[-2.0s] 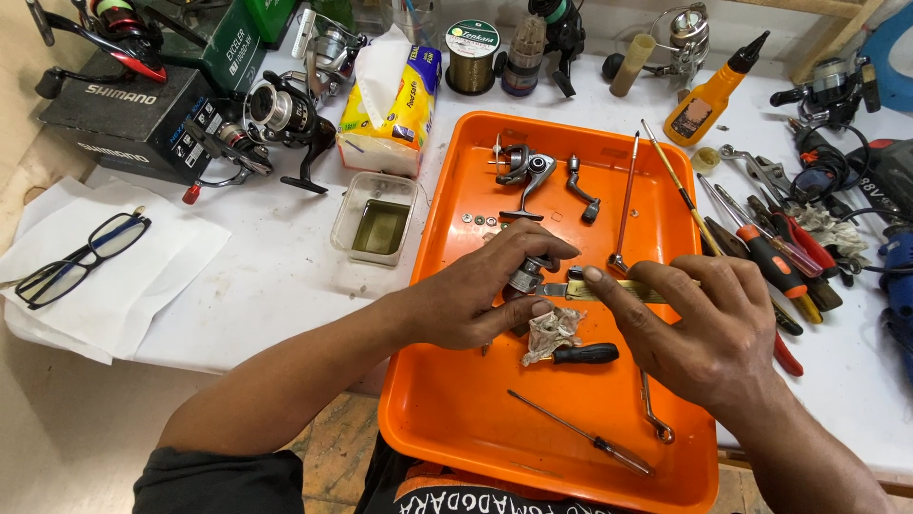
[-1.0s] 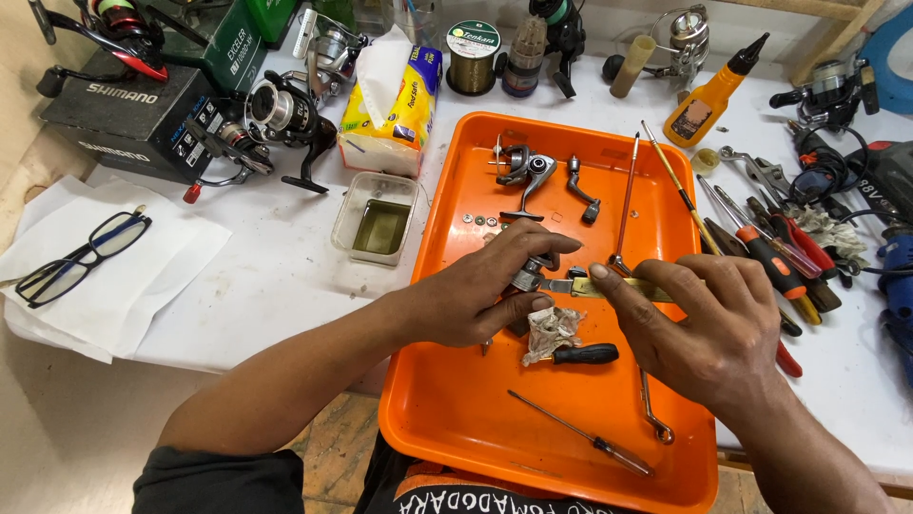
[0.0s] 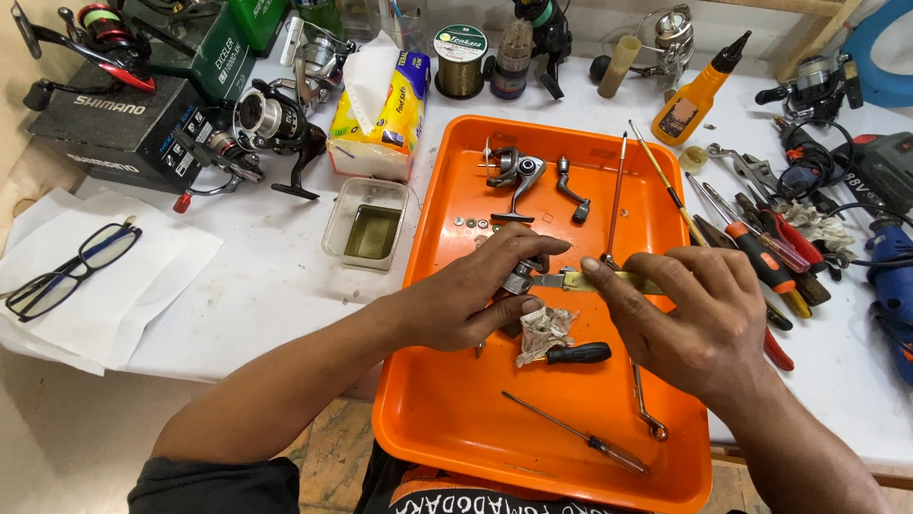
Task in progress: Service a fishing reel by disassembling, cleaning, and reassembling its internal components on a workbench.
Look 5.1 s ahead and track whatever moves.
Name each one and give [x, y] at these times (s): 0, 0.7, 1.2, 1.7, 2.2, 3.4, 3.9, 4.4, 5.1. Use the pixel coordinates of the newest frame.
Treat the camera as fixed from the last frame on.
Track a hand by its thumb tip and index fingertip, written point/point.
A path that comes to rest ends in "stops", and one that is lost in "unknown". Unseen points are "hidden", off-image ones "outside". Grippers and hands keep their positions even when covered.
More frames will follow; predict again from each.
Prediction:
yellow utility knife: [608, 283] [609, 284] [591, 294] [590, 293] [588, 294] [607, 282] [597, 295] [592, 296] [599, 296]
left hand: [539, 304]/[566, 250] [541, 309]/[539, 264] [539, 297]/[551, 255] [541, 296]/[557, 248] [541, 295]/[559, 249] [525, 302]/[540, 235] [537, 303]/[554, 235] stops
right hand: [600, 276]/[585, 267] [601, 289]/[591, 262] [595, 298]/[565, 265] [599, 296]/[562, 262] [598, 299]/[563, 265] [588, 287]/[581, 254] [583, 296]/[573, 273] [581, 293]/[569, 276] [588, 298]/[579, 276]

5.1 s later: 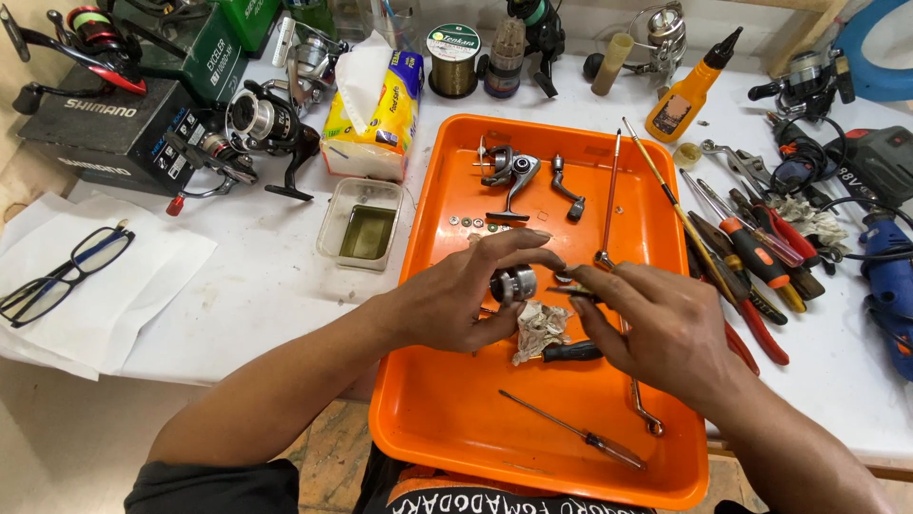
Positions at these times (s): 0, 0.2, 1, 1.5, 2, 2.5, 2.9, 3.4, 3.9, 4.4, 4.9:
silver reel spool: [514, 284] [511, 280] [523, 274] [527, 282] [528, 283] [518, 265] [499, 233] [497, 250] [492, 236] [507, 249] [509, 245]
yellow utility knife: [592, 294] [595, 288] [585, 305] [583, 304] [593, 294] [617, 264] [608, 247] [625, 230] [761, 178] [754, 193] [778, 197]
left hand: [522, 302]/[547, 238] [522, 308]/[528, 251] [520, 303]/[525, 239] [522, 305]/[531, 234] [521, 306]/[533, 236] [508, 273]/[527, 220] [509, 251]/[521, 210] [508, 273]/[524, 228] [516, 254]/[518, 222] [505, 242]/[537, 238] [523, 264]/[533, 224]
right hand: [581, 296]/[572, 274] [580, 292]/[571, 271] [564, 314]/[567, 280] [556, 314]/[572, 283] [566, 303]/[585, 272] [594, 267]/[589, 242] [610, 247]/[585, 240] [641, 258]/[615, 207] [756, 190]/[767, 156] [749, 190]/[771, 161] [536, 343]/[540, 330]

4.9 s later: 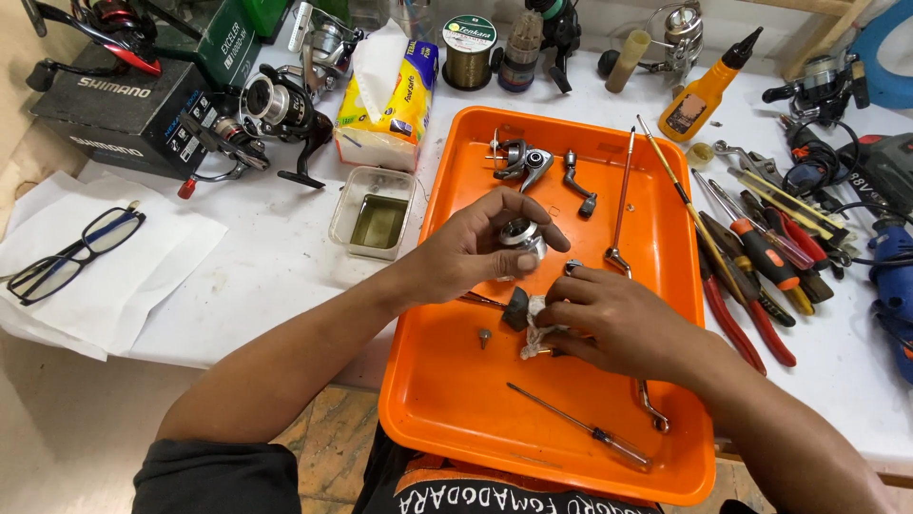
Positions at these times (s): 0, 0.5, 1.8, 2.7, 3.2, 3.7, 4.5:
silver reel spool: [521, 240] [534, 268] [542, 274] [543, 266] [539, 259] [538, 263] [547, 264]
stained crumpled tissue: [542, 326] [584, 269] [568, 296] [575, 290] [571, 282] [569, 291] [582, 296]
left hand: [534, 260]/[545, 220] [550, 310]/[556, 245] [541, 306]/[549, 256] [550, 301]/[551, 247] [544, 293]/[544, 242] [544, 295]/[542, 245] [548, 298]/[551, 244]
right hand: [543, 340]/[547, 327] [594, 285]/[599, 270] [567, 295]/[568, 282] [578, 278]/[577, 260] [570, 287]/[570, 256] [567, 286]/[570, 267] [580, 286]/[582, 273]

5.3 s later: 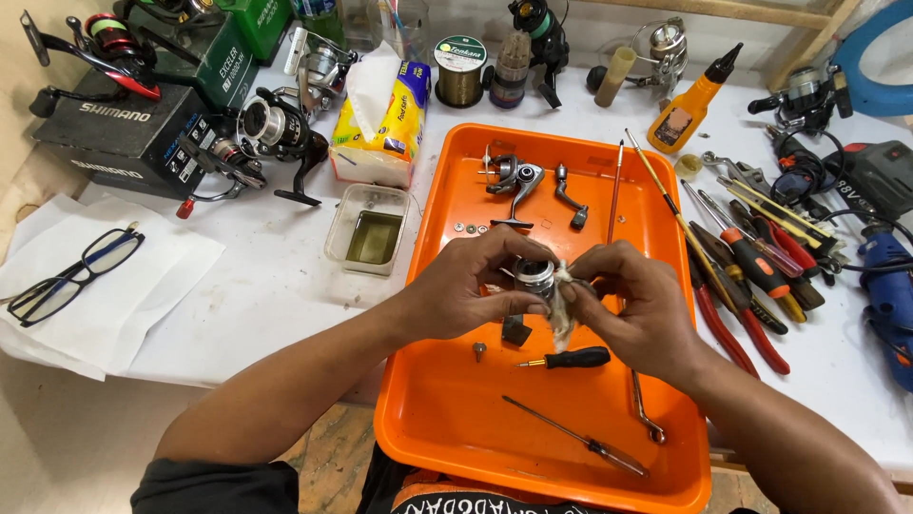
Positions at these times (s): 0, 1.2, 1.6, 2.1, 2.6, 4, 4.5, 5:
stained crumpled tissue: [562, 301] [553, 303] [549, 308] [568, 287] [578, 297] [563, 291] [566, 285] [553, 278]
left hand: [543, 309]/[546, 255] [539, 312]/[544, 255] [537, 318]/[545, 276] [535, 323]/[552, 241] [541, 324]/[548, 266] [540, 297]/[539, 268] [542, 310]/[527, 270] [538, 306]/[527, 264]
right hand: [567, 288]/[571, 276] [557, 299]/[564, 289] [547, 309]/[550, 308] [579, 298]/[583, 299] [579, 276]/[579, 264] [558, 297]/[547, 260] [554, 293]/[547, 250] [560, 295]/[547, 258]

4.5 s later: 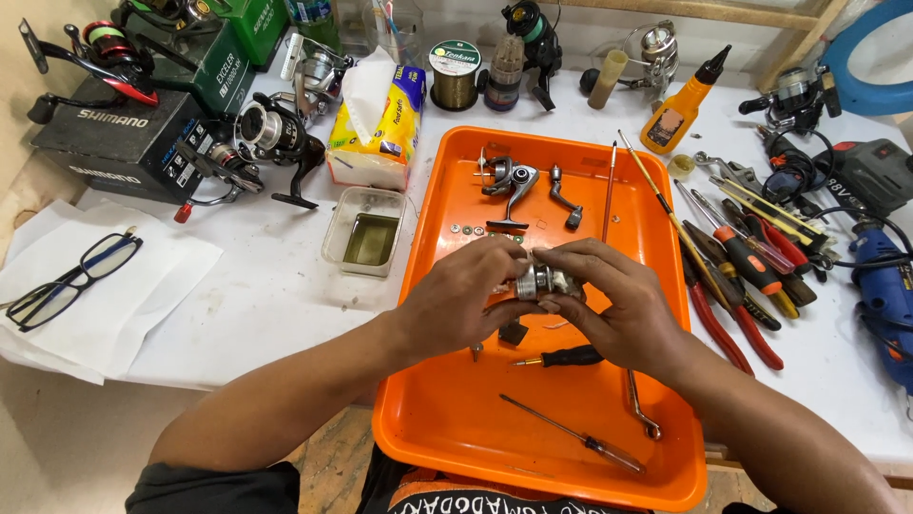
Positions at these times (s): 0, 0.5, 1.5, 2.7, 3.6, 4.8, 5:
silver reel spool: [534, 280] [529, 279] [533, 264] [509, 243] [498, 230] [517, 262] [506, 273]
stained crumpled tissue: [558, 283] [544, 275] [567, 268] [538, 347] [568, 418] [577, 421] [577, 421]
dark gray sandpaper piece: [511, 330] [511, 330] [511, 330] [511, 330] [554, 374] [581, 303] [564, 295]
left hand: [536, 308]/[520, 269] [531, 304]/[520, 262] [530, 288]/[512, 252] [514, 270]/[505, 225] [506, 251]/[489, 221] [524, 288]/[531, 238] [508, 289]/[526, 257]
right hand: [547, 291]/[539, 248] [553, 293]/[539, 256] [557, 280]/[555, 252] [607, 223]/[609, 210] [591, 425]/[574, 394] [573, 300]/[566, 289] [572, 291]/[562, 290]

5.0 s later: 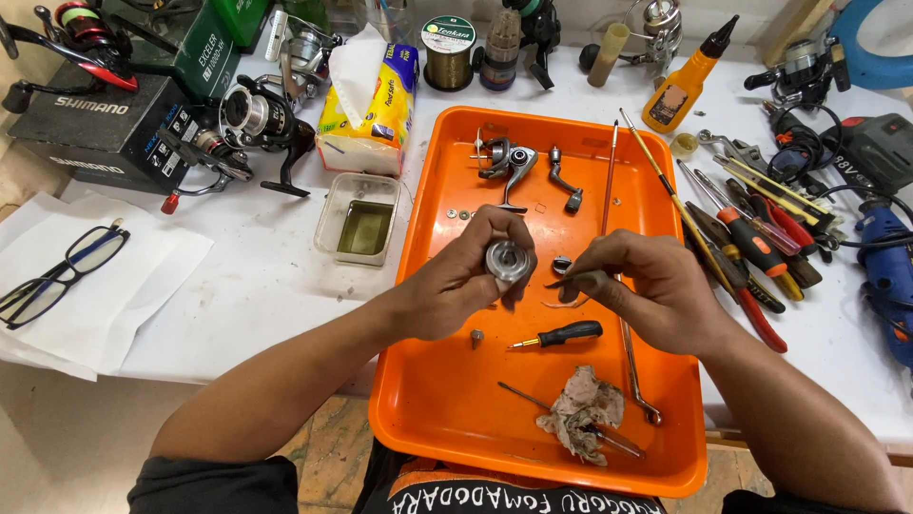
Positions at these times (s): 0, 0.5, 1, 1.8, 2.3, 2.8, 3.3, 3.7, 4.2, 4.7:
silver reel spool: [508, 261] [502, 270] [509, 282] [492, 264] [495, 269] [522, 262] [528, 272] [533, 269] [534, 265] [545, 269]
dark gray sandpaper piece: [571, 284] [549, 277] [556, 271] [539, 265] [555, 268] [568, 268] [553, 269] [551, 252] [554, 256] [563, 285]
left hand: [510, 278]/[529, 244] [529, 296]/[523, 253] [525, 309]/[531, 268] [541, 281]/[543, 269] [538, 286]/[541, 274] [522, 294]/[541, 237] [537, 310]/[535, 248] [539, 301]/[553, 254] [541, 298]/[533, 246] [544, 301]/[538, 235]
right hand: [576, 278]/[567, 278] [564, 262]/[547, 297] [576, 256]/[563, 280] [552, 280]/[542, 242] [557, 282]/[562, 208] [575, 254]/[570, 251] [566, 273]/[551, 276] [578, 264]/[555, 259] [550, 280]/[548, 263] [565, 275]/[563, 273]

